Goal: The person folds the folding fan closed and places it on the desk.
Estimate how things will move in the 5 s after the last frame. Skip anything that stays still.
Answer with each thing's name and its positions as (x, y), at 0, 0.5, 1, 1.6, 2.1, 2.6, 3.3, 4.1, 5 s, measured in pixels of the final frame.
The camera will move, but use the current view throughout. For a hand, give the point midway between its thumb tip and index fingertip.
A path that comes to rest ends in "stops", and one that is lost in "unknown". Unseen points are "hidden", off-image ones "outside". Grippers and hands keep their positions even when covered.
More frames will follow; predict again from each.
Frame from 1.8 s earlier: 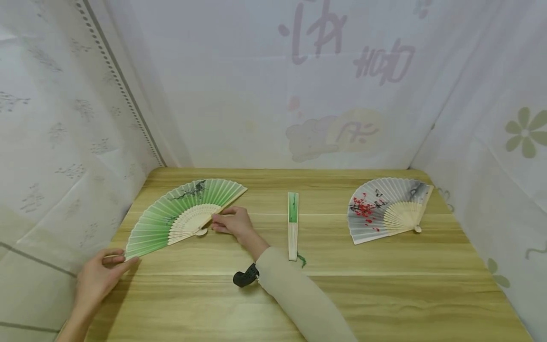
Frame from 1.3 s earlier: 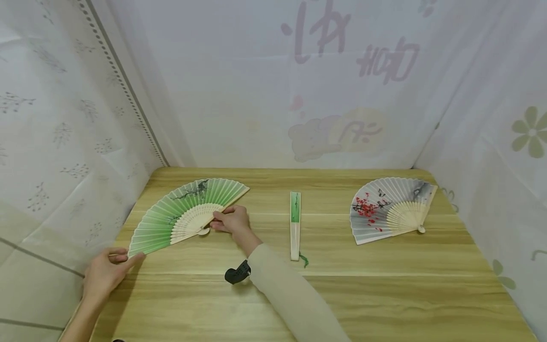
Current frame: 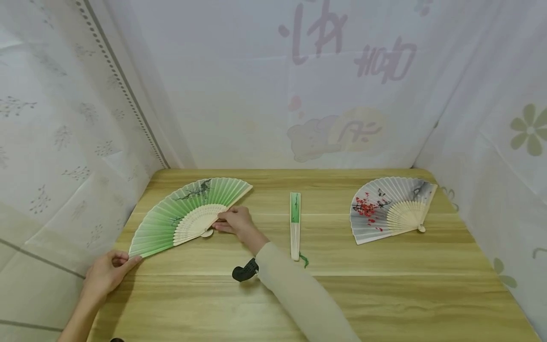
green folding fan: (191, 209) (209, 195) (247, 183) (292, 180) (298, 180) (298, 180) (298, 181) (298, 183) (298, 185)
left hand: (123, 258) (139, 239) (177, 216) (221, 201) (228, 197) (228, 195) (230, 192) (234, 187) (238, 181)
right hand: (211, 215) (231, 203) (268, 198) (312, 205) (319, 207) (318, 205) (317, 205) stops

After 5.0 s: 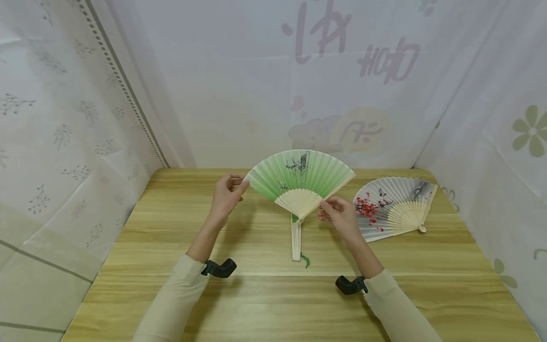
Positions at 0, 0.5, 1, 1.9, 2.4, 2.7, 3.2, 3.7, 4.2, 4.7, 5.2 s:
green folding fan: (299, 185) (298, 186) (297, 187) (296, 190) (295, 190) (294, 191) (293, 192) (293, 194) stops
left hand: (239, 181) (240, 181) (242, 180) (247, 175) (248, 175) (250, 173) (251, 173) (254, 173) (257, 171) (260, 169) (263, 167)
right hand: (315, 203) (312, 202) (310, 201) (306, 202) (304, 202) (303, 202) (300, 203) (299, 203) (297, 203) stops

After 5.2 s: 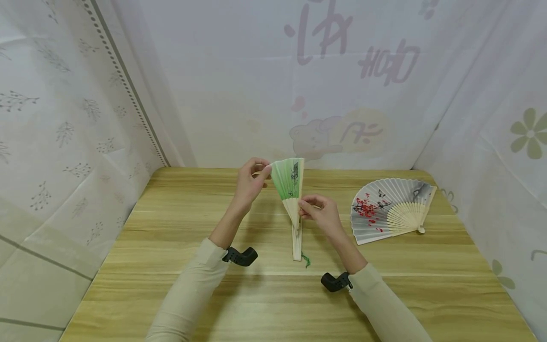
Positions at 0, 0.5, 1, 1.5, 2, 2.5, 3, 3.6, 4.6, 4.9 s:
left hand: (263, 167) (265, 166) (264, 167) (265, 167) (266, 167) (267, 167) (265, 168) (268, 168) (278, 181) (277, 180)

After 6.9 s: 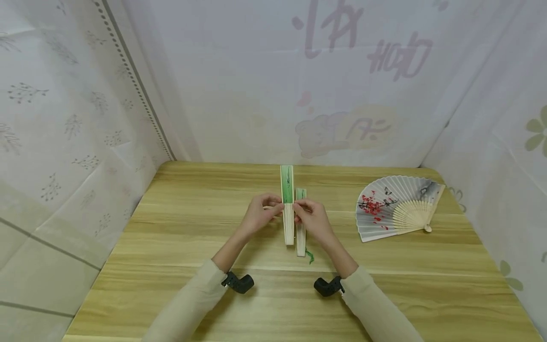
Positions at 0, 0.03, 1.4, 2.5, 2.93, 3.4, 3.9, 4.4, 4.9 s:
green folding fan: (288, 204) (288, 204) (266, 215) (251, 220) stops
left hand: (277, 205) (276, 205) (253, 213) (240, 219) (236, 220) (245, 214) (275, 209) (311, 217) (334, 230)
right hand: (286, 206) (286, 206) (263, 215) (247, 222) (248, 222) (275, 207) (315, 196) (357, 195) (398, 201)

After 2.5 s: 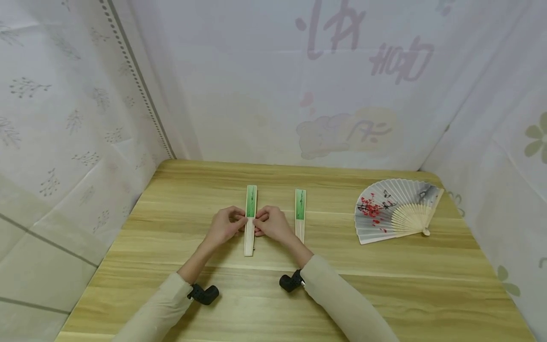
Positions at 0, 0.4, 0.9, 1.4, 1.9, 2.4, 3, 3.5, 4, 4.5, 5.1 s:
left hand: (239, 219) (235, 219) (244, 214) (274, 209) (310, 218) (333, 232) (352, 251) (354, 250) (357, 246) (354, 241) (354, 242)
right hand: (246, 221) (247, 222) (274, 207) (315, 197) (356, 196) (396, 204) (430, 208) (432, 212) (428, 212) stops

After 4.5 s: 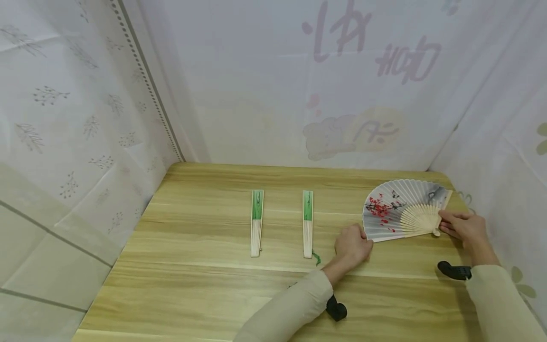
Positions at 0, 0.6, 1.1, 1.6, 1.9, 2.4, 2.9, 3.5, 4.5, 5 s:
grey folding fan with red blossoms: (406, 208) (407, 208) (410, 204) (403, 184) (391, 169) (356, 160) (324, 165) (309, 170) stops
left hand: (362, 242) (362, 243) (361, 240) (343, 219) (325, 204) (285, 190) (253, 184) (239, 185) (240, 181) (240, 180)
right hand: (436, 214) (436, 214) (439, 212) (428, 195) (417, 182) (378, 179) (343, 188) (326, 193) stops

